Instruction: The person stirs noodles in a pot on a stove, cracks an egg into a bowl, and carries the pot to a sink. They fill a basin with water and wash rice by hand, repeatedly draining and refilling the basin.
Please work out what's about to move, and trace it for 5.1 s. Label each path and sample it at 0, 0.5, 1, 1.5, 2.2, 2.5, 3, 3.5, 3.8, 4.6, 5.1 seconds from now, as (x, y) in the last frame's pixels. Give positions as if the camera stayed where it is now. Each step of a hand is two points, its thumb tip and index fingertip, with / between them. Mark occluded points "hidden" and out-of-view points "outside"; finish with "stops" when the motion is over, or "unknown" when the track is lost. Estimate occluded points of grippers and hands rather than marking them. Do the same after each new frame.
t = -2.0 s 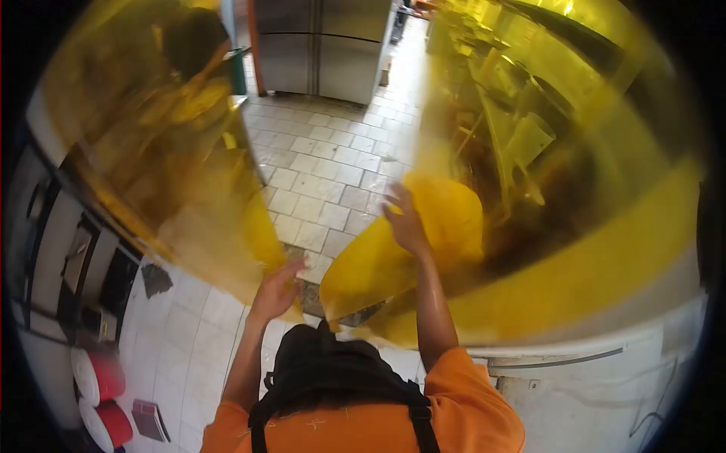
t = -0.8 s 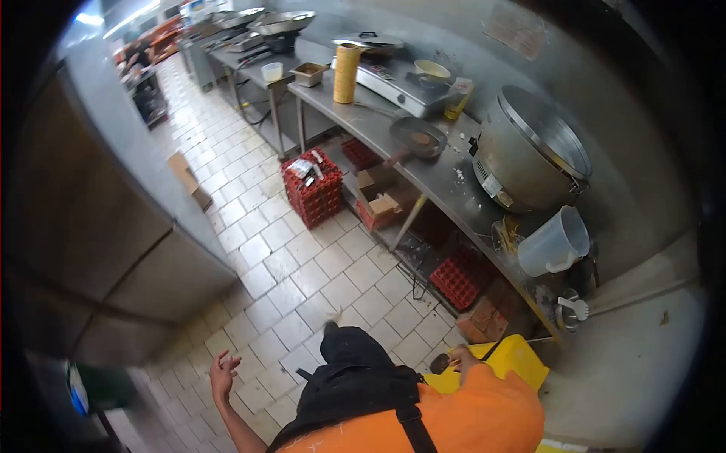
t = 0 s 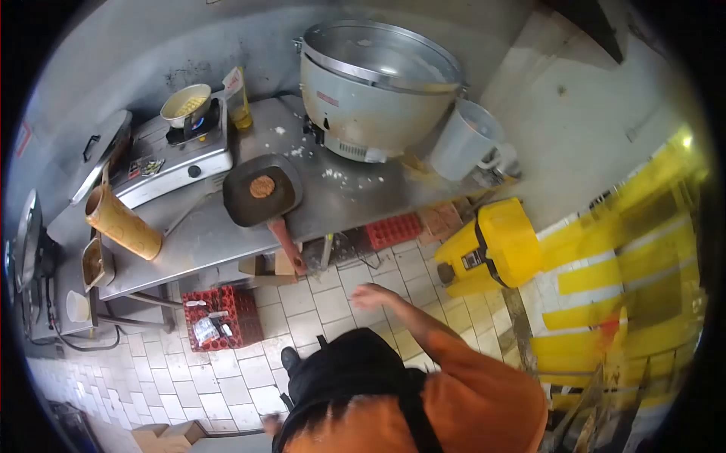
gray slotted spatula: (195, 204) (195, 204) (195, 204) (211, 199) (226, 157) (217, 107) (187, 107) (197, 93) (206, 98) (191, 98) (188, 88)
left hand: (272, 408)/(275, 409) (192, 188)/(208, 195) (170, 179)/(175, 177) (194, 297)/(199, 305) (174, 147)/(187, 153) (186, 122)/(198, 122) (190, 123)/(196, 123) (188, 125)/(194, 126) stops
right hand: (351, 301)/(354, 303) (320, 216)/(320, 222) (185, 205)/(187, 199) (186, 214)/(194, 212) (235, 162)/(244, 167) (222, 122)/(228, 122) (194, 106)/(196, 102) (203, 98)/(203, 96) (204, 87)/(207, 87) (200, 82)/(201, 81) (183, 77)/(186, 77)

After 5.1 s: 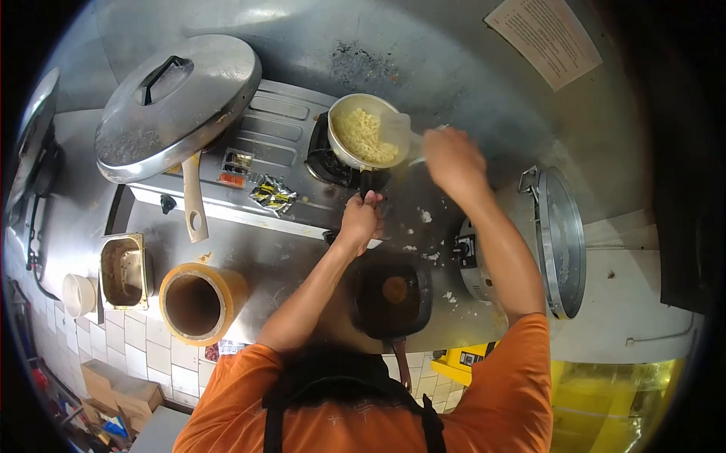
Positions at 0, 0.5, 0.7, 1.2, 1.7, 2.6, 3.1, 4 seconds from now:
gray slotted spatula: (402, 133) (398, 138) (414, 123) (419, 221) (419, 228) (419, 228) (419, 228) hidden
black stove knob: (330, 237) (330, 237) (330, 237) (332, 238) (343, 245) (343, 245) (343, 245) hidden
left hand: (371, 190)/(379, 200) (371, 189)/(380, 197) (369, 188)/(379, 198) (337, 237)/(335, 252) (381, 339)/(367, 339) (295, 414)/(288, 411) (426, 375)/(422, 369) (535, 342)/(532, 336)
right hand: (436, 148)/(433, 144) (431, 155)/(428, 150) (461, 165)/(455, 157) (413, 255)/(408, 254) (436, 397)/(435, 389) (461, 448)/(460, 442) (519, 365)/(520, 363) (540, 330)/(542, 328)

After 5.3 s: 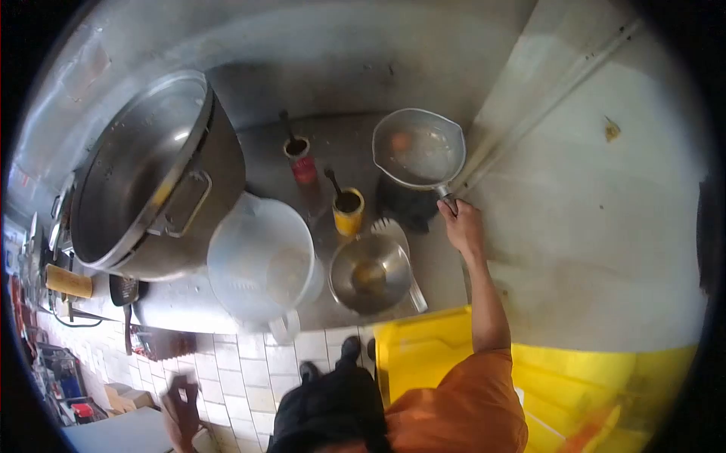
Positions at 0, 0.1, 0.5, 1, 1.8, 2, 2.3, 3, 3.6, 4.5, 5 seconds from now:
steel saucepan with spouts: (419, 148) (433, 188) (429, 383) (424, 420) (392, 416) (402, 400) (406, 399) (354, 408) (371, 415) (102, 384) (74, 340)
brown egg: (399, 143) (412, 181) (407, 293) (392, 417) hidden hidden hidden (262, 369) hidden hidden hidden
left hand: (191, 389)/(188, 383) (231, 379)/(229, 355) (401, 375)/(406, 362) (403, 398)/(408, 394) (218, 407)/(214, 411) (235, 379)/(234, 383) (242, 367)/(243, 360) (278, 369)/(274, 353) (383, 285)/(382, 271) (122, 404)/(133, 394) (92, 361)/(98, 368)
right hand: (440, 202)/(451, 210) (455, 252)/(467, 258) (419, 429)/(427, 435) (400, 448)/outside (377, 444)/(372, 450) (392, 423)/(401, 420) (397, 427)/(410, 424) (368, 444)/(372, 440) (384, 445)/(387, 443) (146, 419)/(142, 403) (76, 231)/(87, 234)

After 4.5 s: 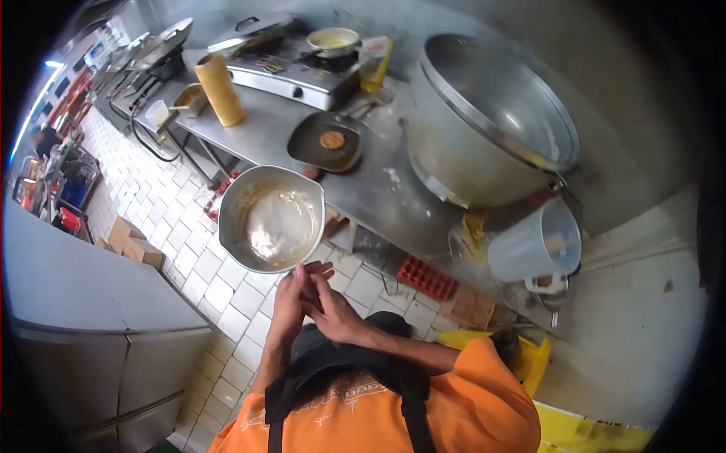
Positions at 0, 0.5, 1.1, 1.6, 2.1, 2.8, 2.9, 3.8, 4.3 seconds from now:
small pot with black handle: (334, 43) (334, 43) (309, 34) (281, 85) (359, 158) (373, 362) (379, 374) outside outside
steel saucepan with spouts: (271, 220) (218, 147) (261, 90) (267, 117) (307, 98) (397, 97) (400, 98) hidden hidden
left hand: (298, 266)/(322, 263) (222, 183)/(226, 195) (255, 111)/(260, 125) (259, 138)/(259, 153) (287, 120)/(284, 137) (384, 110)/(384, 115) (387, 121)/(389, 119) (490, 397)/(487, 395) outside
right hand: (303, 304)/(310, 280) (301, 57)/(300, 71) (313, 59)/(311, 67) (286, 125)/(298, 121) (336, 204)/(320, 214) (316, 358)/(296, 361) (318, 364)/(301, 365) outside outside

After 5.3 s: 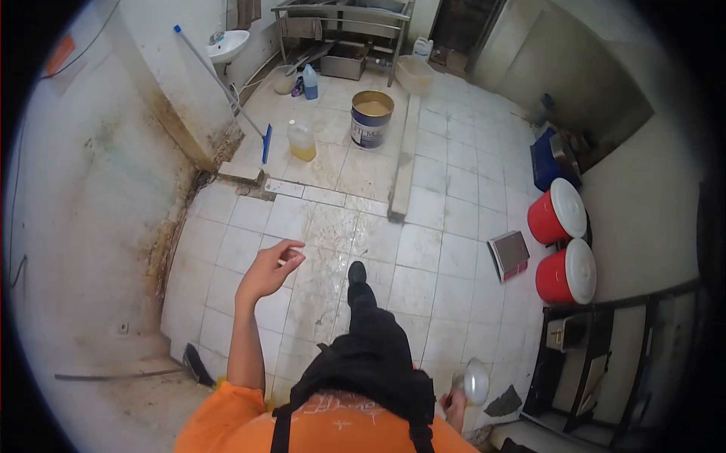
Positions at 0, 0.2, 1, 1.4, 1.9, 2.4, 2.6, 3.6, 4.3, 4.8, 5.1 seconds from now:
small pot with black handle: (474, 382) (478, 228) (413, 59) outside outside outside outside outside outside outside outside
left hand: (299, 260)/(300, 247) (300, 209)/(297, 201) (315, 39)/(316, 40) (321, 33)/(320, 36) (324, 13)/(324, 15) outside outside outside outside outside (325, 10)/(323, 11)
right hand: (453, 388)/(453, 392) (454, 250)/(457, 258) (408, 66)/(405, 73) (378, 5)/(377, 7) outside outside outside outside outside outside (362, 0)/(362, 1)

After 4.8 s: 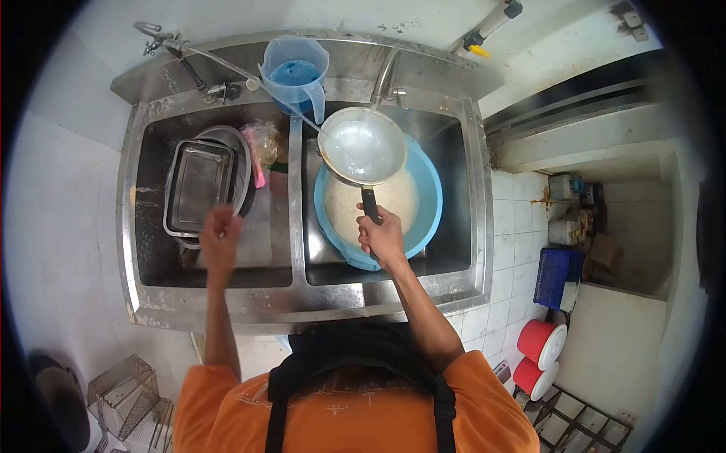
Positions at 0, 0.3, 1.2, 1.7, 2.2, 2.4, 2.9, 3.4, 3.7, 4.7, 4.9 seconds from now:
small pot with black handle: (362, 146) (363, 148) (370, 164) stops
left hand: (235, 219)/(230, 213) (266, 309)/(260, 310) (259, 308)/(259, 311) stops
right hand: (361, 221)/(359, 209) (361, 222)/(360, 216) (370, 224)/(372, 226) (372, 224)/(373, 225) (373, 224)/(373, 223) (373, 223)/(373, 223) (371, 228)/(375, 227) stops

